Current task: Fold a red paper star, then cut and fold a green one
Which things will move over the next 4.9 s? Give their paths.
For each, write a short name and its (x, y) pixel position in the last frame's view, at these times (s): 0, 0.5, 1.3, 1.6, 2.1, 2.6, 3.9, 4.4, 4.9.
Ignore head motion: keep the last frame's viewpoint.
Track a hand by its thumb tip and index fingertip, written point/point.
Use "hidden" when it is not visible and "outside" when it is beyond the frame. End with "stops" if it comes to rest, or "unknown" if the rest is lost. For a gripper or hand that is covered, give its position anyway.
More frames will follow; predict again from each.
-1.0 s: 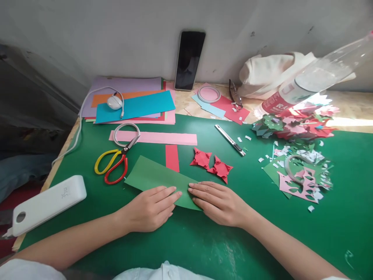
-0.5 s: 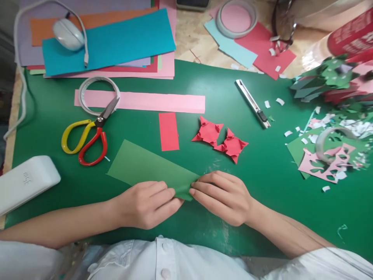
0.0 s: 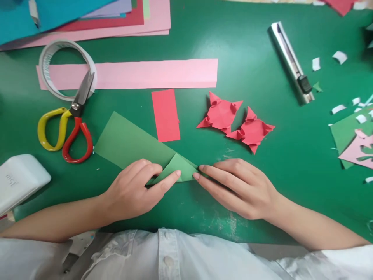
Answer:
left hand: (161, 176)/(178, 172) (161, 179)/(173, 169) (161, 185)/(182, 178) (162, 187)/(179, 175) (161, 185)/(180, 176) (164, 185)/(180, 174) (164, 187)/(179, 173) (163, 185)/(179, 173) (166, 191)/(176, 174)
right hand: (207, 180)/(198, 176) (210, 178)/(198, 174) (211, 179)/(197, 177) (208, 177)/(197, 172) (207, 176)/(196, 168) (208, 177)/(197, 168) (205, 174)/(196, 168) (210, 179)/(209, 176) (195, 189)/(187, 177)

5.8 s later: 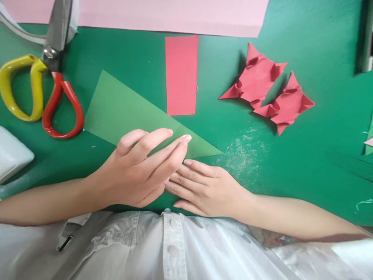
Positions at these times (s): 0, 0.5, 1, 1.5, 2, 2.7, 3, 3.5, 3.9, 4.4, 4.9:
green paper sheet: (140, 119) (140, 116) (137, 118) (190, 134) (188, 137) (188, 128) (187, 126) (187, 126) (188, 127) (189, 126) (186, 122)
small red paper rectangle: (181, 75) (181, 75) (181, 75) (214, 75) (209, 84) stops
left hand: (164, 169)/(188, 142) (164, 152)/(184, 137) (170, 157)/(183, 144) (170, 171)/(174, 163) (171, 173)/(176, 166) (168, 151)/(157, 155) (165, 146)/(169, 148) (162, 151)/(188, 155) (164, 168)/(178, 156) (152, 167)/(160, 160) (163, 174)/(183, 155)
right hand: (173, 205)/(158, 177) (186, 192)/(175, 184) (211, 168)/(200, 161) (216, 216)/(210, 221) (215, 169)/(201, 167) (203, 153)/(217, 158) (203, 151)/(223, 147) (204, 153)/(196, 154) (205, 154)/(210, 162) (216, 159)/(226, 171) (231, 135)/(230, 121)

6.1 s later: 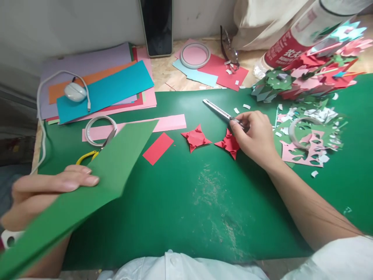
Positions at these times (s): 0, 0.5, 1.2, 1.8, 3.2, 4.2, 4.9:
silver utility knife: (225, 115) (211, 136) (208, 156) (202, 167) (209, 168) (210, 166) (212, 166)
right hand: (231, 122)/(236, 123) (227, 147)/(232, 146) (212, 162)/(220, 182) (201, 168)/(219, 174) (207, 169)/(204, 166) (209, 168)/(200, 165) (207, 169)/(200, 167)

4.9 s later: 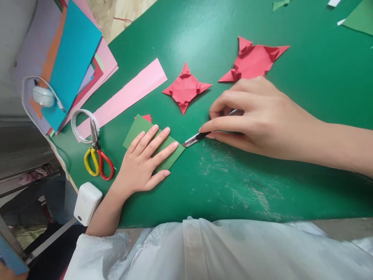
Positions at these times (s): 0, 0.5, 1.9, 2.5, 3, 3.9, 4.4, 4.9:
silver utility knife: (216, 124) (218, 127) (217, 127) (220, 132) (218, 133) (215, 139) (215, 144) (215, 147)
left hand: (170, 171)/(178, 142) (169, 167)/(179, 141) (169, 170)/(183, 148) stops
right hand: (209, 131)/(203, 130) (207, 136)/(203, 134) (207, 135)/(207, 136) (210, 137)/(205, 136) (208, 141)/(204, 140) (210, 145)/(204, 146) (208, 152)/(204, 148) (212, 156)/(207, 151)

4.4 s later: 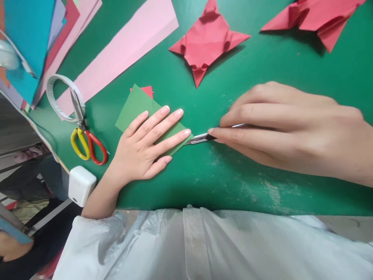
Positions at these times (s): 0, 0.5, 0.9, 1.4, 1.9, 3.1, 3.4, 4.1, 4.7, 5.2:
silver utility knife: (234, 129) (234, 133) (233, 136) (224, 134) (216, 139) (211, 145) (216, 150) (216, 151) (224, 145) (224, 144)
left hand: (172, 158)/(191, 131) (172, 157)/(190, 131) (172, 159)/(191, 131) (176, 164)/(190, 123) (175, 164)/(191, 122) (171, 157)/(186, 129) (170, 156)/(185, 128) (172, 150)/(176, 127) (175, 155)/(178, 126) (172, 151)/(170, 133)
right hand: (226, 139)/(216, 133) (231, 145)/(219, 138) (234, 154)/(217, 140) (219, 148)/(211, 140) (223, 146)/(206, 147) (200, 149)/(202, 146) (197, 156)/(208, 149) (203, 146)/(203, 144) (226, 128)/(212, 126) (229, 123)/(211, 126)

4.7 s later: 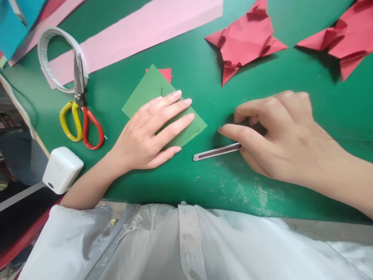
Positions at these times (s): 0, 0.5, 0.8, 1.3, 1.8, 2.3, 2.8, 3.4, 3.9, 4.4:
folded green paper triangle: hidden hidden hidden (200, 183) (200, 176) (206, 165) (204, 167) (207, 164) (207, 165) (202, 168)
silver utility knife: (233, 148) (234, 146) (236, 147) (238, 147) (238, 146) (243, 140) (243, 140) (244, 140) stops
left hand: (183, 150)/(193, 121) (180, 145)/(183, 127) (160, 136)/(171, 121) (198, 169)/(195, 155) (203, 182)/(198, 158) (181, 145)/(187, 143) (185, 150)/(186, 144) (188, 148)/(185, 154) (188, 146)/(179, 154) (183, 141)/(172, 151)
right hand: (241, 132)/(223, 127) (246, 127)/(223, 127) (244, 127)/(227, 128) (231, 164)/(227, 147) (212, 159)/(219, 165) (228, 150)/(237, 161) (218, 147)/(226, 155) (219, 145)/(225, 152) (220, 146)/(227, 153) (226, 145)/(235, 157)

